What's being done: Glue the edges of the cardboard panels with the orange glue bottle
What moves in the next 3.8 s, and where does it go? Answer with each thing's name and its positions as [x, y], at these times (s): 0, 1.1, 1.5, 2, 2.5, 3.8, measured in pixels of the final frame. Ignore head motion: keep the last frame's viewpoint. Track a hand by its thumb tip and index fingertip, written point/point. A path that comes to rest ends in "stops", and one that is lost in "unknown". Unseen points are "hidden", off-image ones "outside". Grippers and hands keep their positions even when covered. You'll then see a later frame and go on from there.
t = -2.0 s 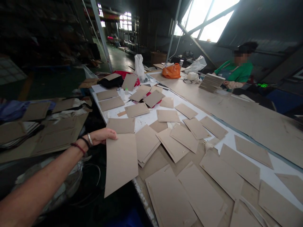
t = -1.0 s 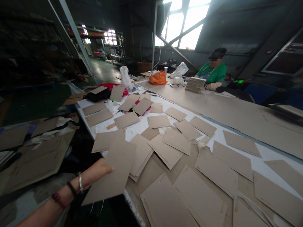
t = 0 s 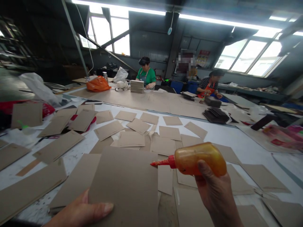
grey-brown cardboard panel: [124, 192] [123, 191] [123, 190] [118, 176] [122, 184] [116, 152]
orange glue bottle with red nozzle: [196, 160] [208, 165] [207, 175] [205, 181] [199, 151] [198, 182]
right hand: [198, 161]/[204, 149] [209, 167]/[215, 149] [207, 178]/[212, 156] [206, 185]/[210, 159] [201, 153]/[206, 141] [202, 178]/[204, 169]

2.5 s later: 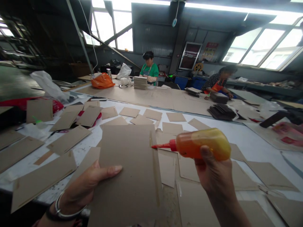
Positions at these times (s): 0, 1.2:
grey-brown cardboard panel: [127, 173] [121, 145]
orange glue bottle with red nozzle: [201, 144] [200, 174]
left hand: [122, 168]/[126, 155] [123, 152]/[117, 142]
right hand: [203, 146]/[209, 135] [204, 170]/[206, 162]

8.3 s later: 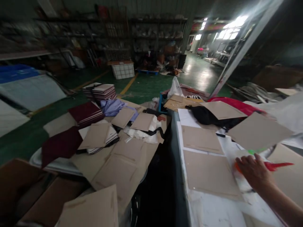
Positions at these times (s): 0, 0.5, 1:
orange glue bottle with red nozzle: [256, 166] [264, 174] [264, 174]

